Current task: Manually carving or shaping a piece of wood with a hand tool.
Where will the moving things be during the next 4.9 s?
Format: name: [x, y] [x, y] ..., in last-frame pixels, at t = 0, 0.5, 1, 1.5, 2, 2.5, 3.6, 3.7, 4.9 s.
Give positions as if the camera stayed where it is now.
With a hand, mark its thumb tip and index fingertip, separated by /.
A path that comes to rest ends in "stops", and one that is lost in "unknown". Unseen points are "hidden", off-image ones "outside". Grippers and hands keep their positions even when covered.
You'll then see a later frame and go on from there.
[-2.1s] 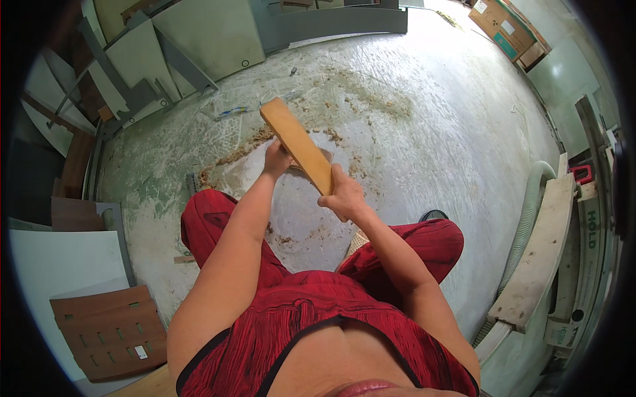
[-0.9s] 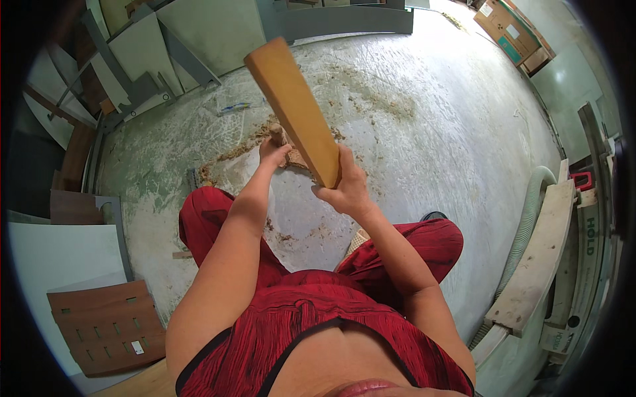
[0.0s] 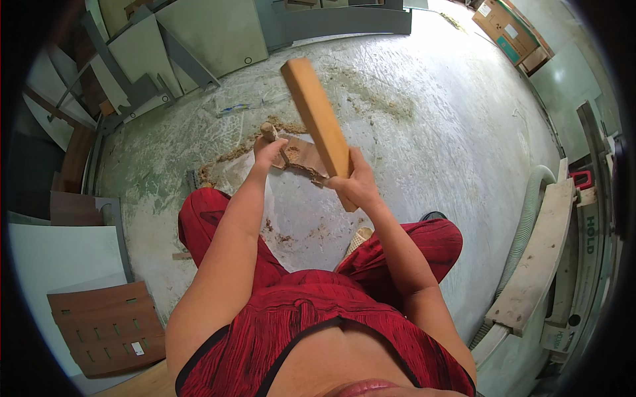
long orange wooden block: [320, 127] [310, 110] [298, 125] [303, 145] [319, 132] [304, 145] [302, 143] [304, 141] [300, 146]
left hand: [286, 142]/[281, 143] [288, 141]/[281, 141] [289, 142]/[283, 140] [293, 143]/[288, 140] [286, 138]/[287, 141] [295, 142]/[289, 139] [294, 144]/[291, 143] [293, 144]/[289, 143] [297, 146]/[298, 139]
right hand: [327, 183]/[340, 151] [322, 182]/[338, 145] [314, 190]/[327, 152] [317, 195]/[330, 166] [327, 181]/[340, 154] [323, 193]/[335, 162] [321, 196]/[334, 164] [321, 195]/[335, 163] [321, 198]/[331, 170]

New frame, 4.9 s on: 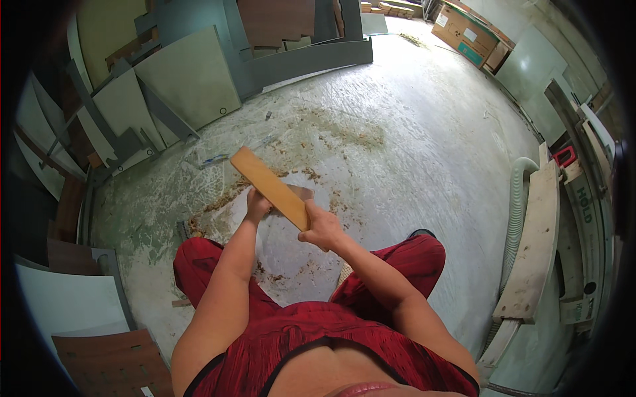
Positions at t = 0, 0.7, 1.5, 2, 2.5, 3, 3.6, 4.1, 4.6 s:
long orange wooden block: [274, 191] [274, 159] [278, 157] [274, 187] [268, 188] [272, 163] [272, 159] [277, 169] [267, 189]
left hand: [274, 190]/[274, 183] [261, 189]/[256, 189] [266, 187]/[260, 187] [265, 188]/[260, 188] [260, 185]/[259, 186] [268, 187]/[262, 187] [270, 184]/[263, 185] [274, 191]/[267, 189] [258, 179]/[265, 176]
right hand: [301, 235]/[307, 208] [298, 219]/[307, 182] [299, 217]/[308, 180] [299, 232]/[305, 204] [299, 232]/[303, 201] [299, 221]/[307, 185] [292, 222]/[302, 187] [301, 222]/[308, 187] [300, 233]/[304, 203]

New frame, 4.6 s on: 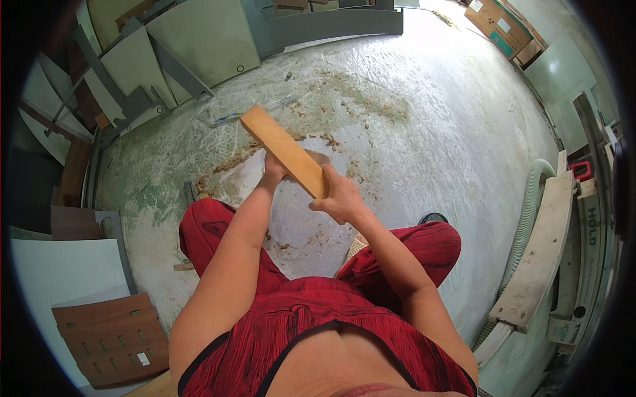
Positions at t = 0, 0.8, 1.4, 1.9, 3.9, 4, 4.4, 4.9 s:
long orange wooden block: [286, 153] [298, 138] [284, 135] [295, 142] [320, 167] [320, 167] [321, 166] [327, 176]
wooden-handled chisel: [274, 148] [268, 149] [269, 151] [271, 149] [290, 176] [290, 177] [289, 187] [287, 184]
left hand: [276, 141]/[285, 138] [285, 153]/[281, 152] [286, 151]/[279, 149] [287, 149]/[283, 148] [285, 177]/[291, 165] [285, 179]/[291, 166] [285, 189]/[291, 174] [301, 155]/[303, 162]
right hand: [316, 204]/[324, 171] [317, 196]/[331, 159] [311, 194]/[322, 161] [318, 198]/[328, 162] [329, 203]/[341, 188] [329, 203]/[341, 188] [327, 199]/[336, 185] [306, 160]/[315, 154]

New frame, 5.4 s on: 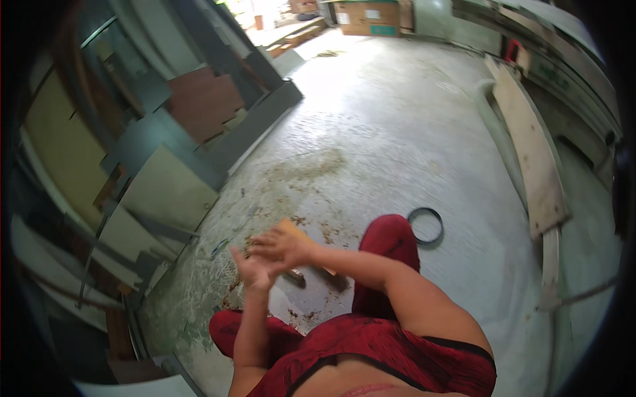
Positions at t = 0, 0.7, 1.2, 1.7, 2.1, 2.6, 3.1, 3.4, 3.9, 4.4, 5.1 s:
left hand: [232, 247]/[257, 231] [227, 319]/[213, 301] [232, 331]/[226, 310] [235, 330]/[239, 313] [247, 338]/[253, 323] [278, 356]/[283, 338] [256, 280]/[259, 259] [263, 248]/[267, 228] [238, 244]/[247, 225] [192, 270]/[201, 251] [177, 271]/[189, 254]
right hand: [268, 267]/[254, 244] [307, 234]/[310, 224] [320, 254]/[313, 239] [311, 264]/[304, 245] [300, 293]/[300, 280] [361, 271]/[364, 254] [512, 98]/[515, 89] unknown

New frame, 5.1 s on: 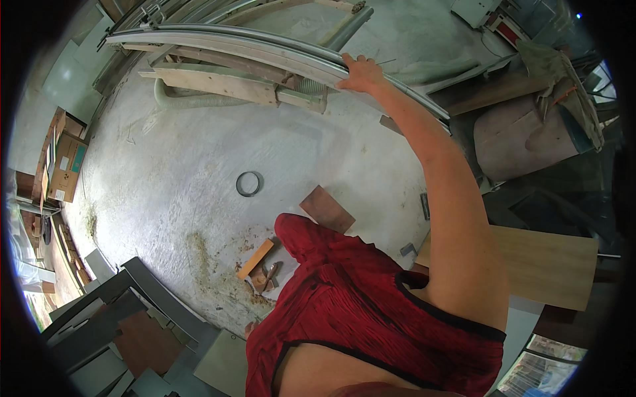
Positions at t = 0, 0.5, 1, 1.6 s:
left hand: [282, 321]/[271, 318] [265, 294]/[255, 292] [285, 121]/[264, 107] [315, 53]/[284, 41]
right hand: [338, 86]/[345, 55] [339, 86]/[346, 55] [338, 90]/[347, 56] [351, 97]/[335, 60]

